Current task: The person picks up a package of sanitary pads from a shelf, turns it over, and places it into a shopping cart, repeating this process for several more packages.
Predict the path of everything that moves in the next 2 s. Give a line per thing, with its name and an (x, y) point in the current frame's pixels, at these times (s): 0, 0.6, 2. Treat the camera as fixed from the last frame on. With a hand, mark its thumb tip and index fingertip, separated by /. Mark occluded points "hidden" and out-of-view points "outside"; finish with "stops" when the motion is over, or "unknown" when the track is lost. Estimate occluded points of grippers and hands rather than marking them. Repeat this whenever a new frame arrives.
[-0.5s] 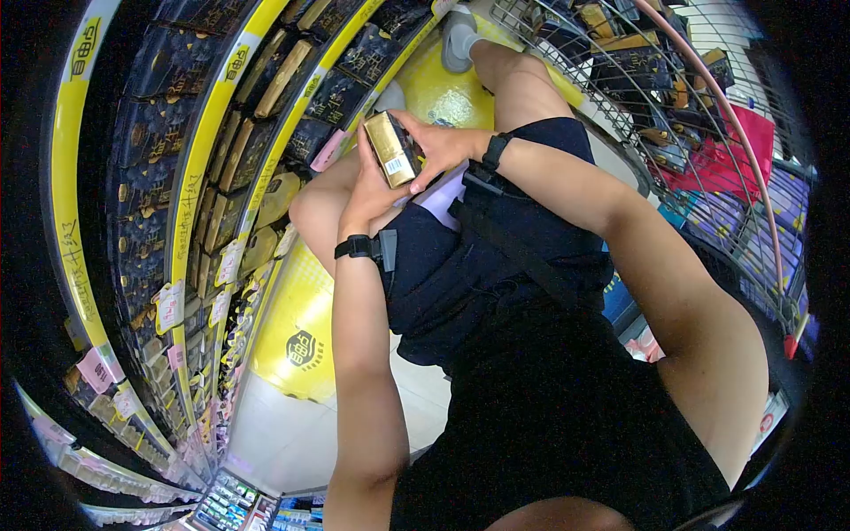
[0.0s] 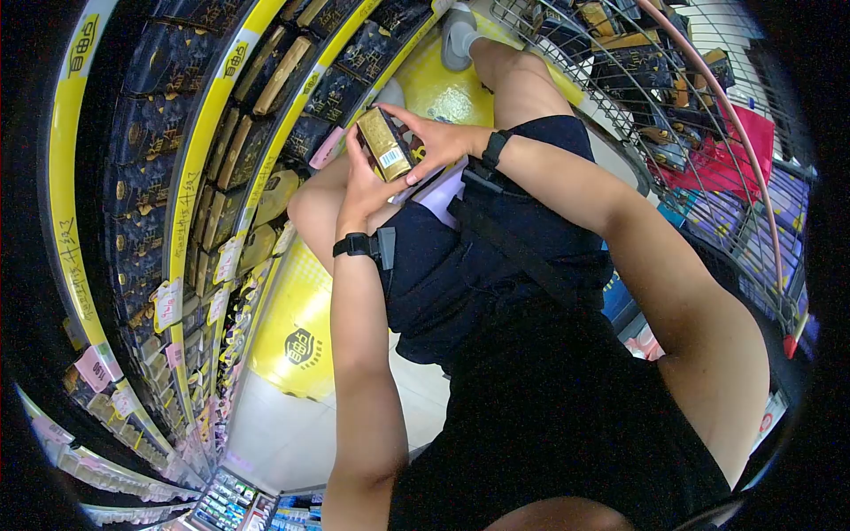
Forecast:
black and gold sanitary pad package: (385, 145) (383, 149) outside
left hand: (420, 176)/(366, 119) (410, 166)/(351, 113) (351, 134)/(355, 118)
right hand: (412, 187)/(381, 107) (413, 195)/(378, 114) outside

